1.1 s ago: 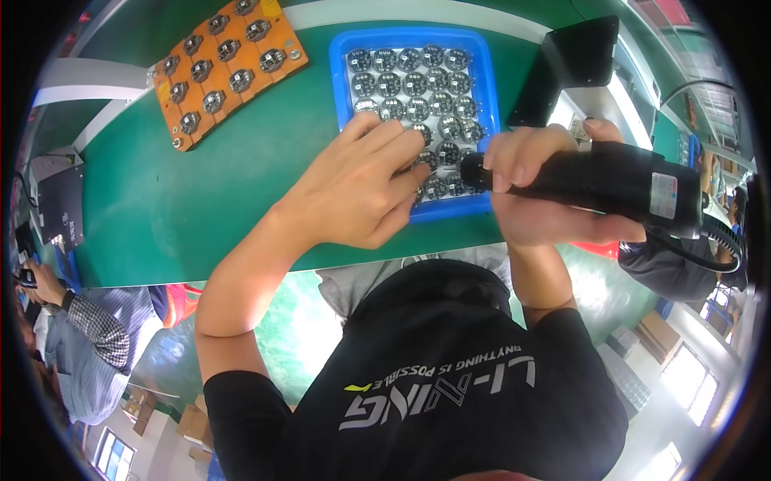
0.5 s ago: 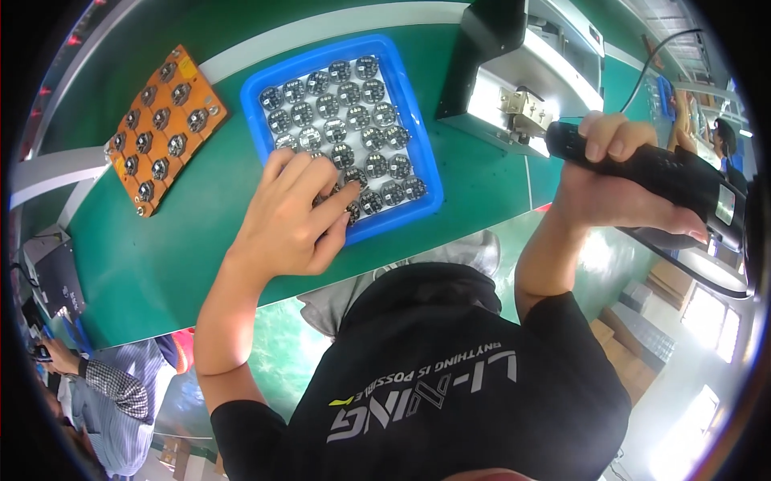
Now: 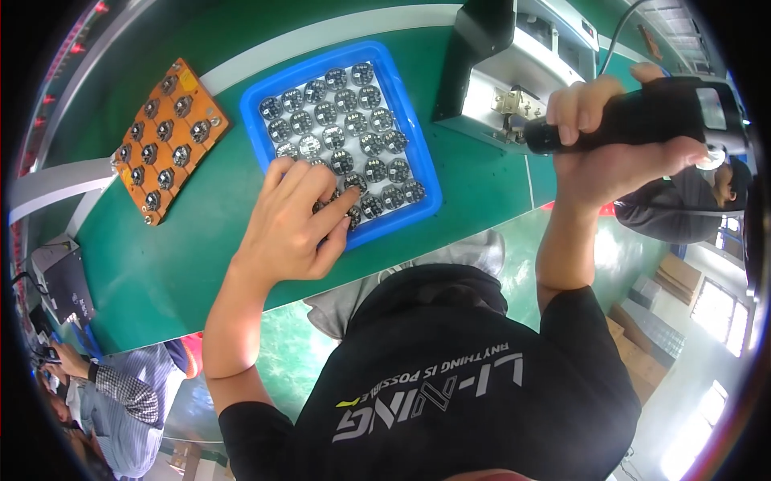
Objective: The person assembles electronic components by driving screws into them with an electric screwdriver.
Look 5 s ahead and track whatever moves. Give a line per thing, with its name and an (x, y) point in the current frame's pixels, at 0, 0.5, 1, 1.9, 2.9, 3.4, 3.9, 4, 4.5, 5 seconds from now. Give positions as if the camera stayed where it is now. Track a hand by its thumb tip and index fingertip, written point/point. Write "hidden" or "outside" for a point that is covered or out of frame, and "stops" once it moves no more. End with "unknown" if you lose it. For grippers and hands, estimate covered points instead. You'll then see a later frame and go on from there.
black electric screwdriver: (638, 120) (540, 181) (494, 178) (458, 147) (637, 138) (612, 127) (443, 154) (428, 151) (408, 142) (385, 148)
left hand: (339, 220)/(351, 196) (342, 221)/(351, 197) (342, 226)/(347, 201) (342, 224)/(346, 201) (318, 213)/(337, 183) (317, 219)/(323, 200) (329, 232)/(319, 212) stops
right hand: (703, 191)/(634, 69) (634, 242)/(550, 85) (583, 262)/(475, 96) (551, 246)/(407, 99) (693, 223)/(655, 85) (695, 199)/(615, 61) (587, 241)/(400, 64) (570, 239)/(376, 76) (541, 224)/(360, 83) (500, 242)/(329, 100)

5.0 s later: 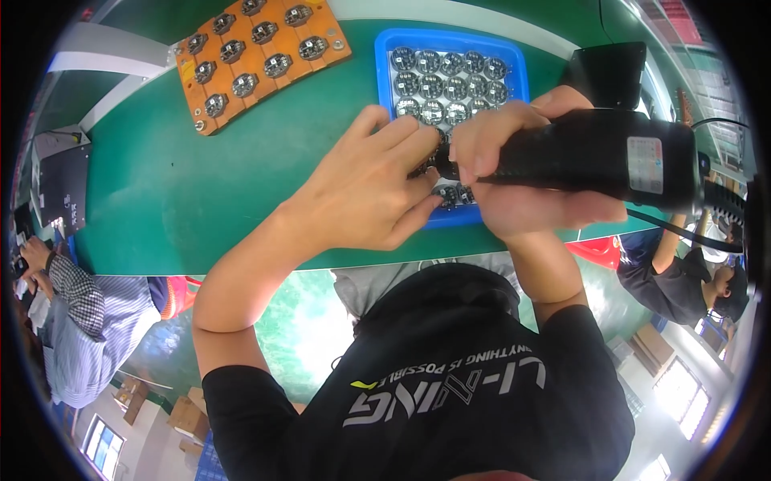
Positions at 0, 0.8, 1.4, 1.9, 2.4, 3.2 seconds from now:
black electric screwdriver: (572, 152) (686, 220) (692, 209) (690, 217) (689, 194) (682, 259)
left hand: (428, 204)/(419, 185) (423, 204)/(431, 179) (423, 206)/(439, 176) (424, 206)/(439, 178) (423, 205)/(436, 179) (493, 206)/(520, 192)
right hand: (625, 254)/(532, 87) (711, 311)/(726, 185) (712, 285)/(707, 174) (712, 281)/(706, 181) (715, 266)/(700, 167) (699, 271)/(704, 234)

